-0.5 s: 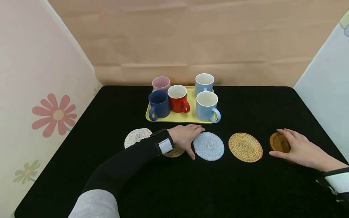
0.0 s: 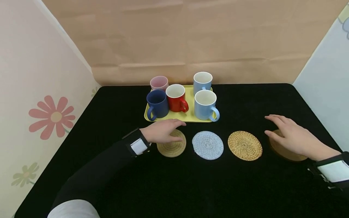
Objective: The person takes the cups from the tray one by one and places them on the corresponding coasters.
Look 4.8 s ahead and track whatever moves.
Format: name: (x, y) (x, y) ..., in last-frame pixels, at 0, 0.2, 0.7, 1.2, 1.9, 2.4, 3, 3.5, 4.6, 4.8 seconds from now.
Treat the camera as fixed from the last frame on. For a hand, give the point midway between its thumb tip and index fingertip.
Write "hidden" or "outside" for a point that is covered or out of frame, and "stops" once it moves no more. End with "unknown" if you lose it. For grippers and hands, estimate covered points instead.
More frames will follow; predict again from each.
dark blue mug: (158, 104) (158, 104) (158, 104) (158, 104) (158, 104) (157, 103) (158, 103) (157, 105) (128, 119) (127, 123)
left hand: (187, 134) (179, 130) (158, 118) (144, 107) (154, 111) (156, 112) (153, 111) (155, 113) (127, 133) (127, 138)
right hand: (270, 126) (263, 122) (238, 127) (229, 122) (221, 115) (220, 117) stops

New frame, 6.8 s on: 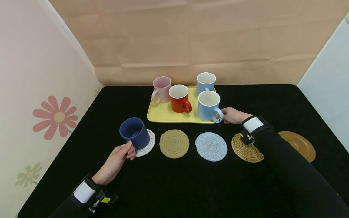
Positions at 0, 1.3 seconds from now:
left hand: (131, 150) (127, 144)

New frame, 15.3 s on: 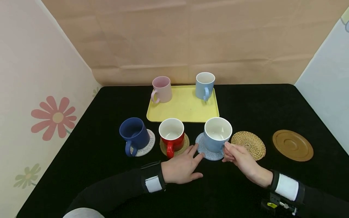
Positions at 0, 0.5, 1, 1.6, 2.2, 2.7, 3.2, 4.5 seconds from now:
right hand: (233, 152) (230, 152) (231, 154) (223, 159) (218, 160) (217, 159) (217, 160) (234, 120)

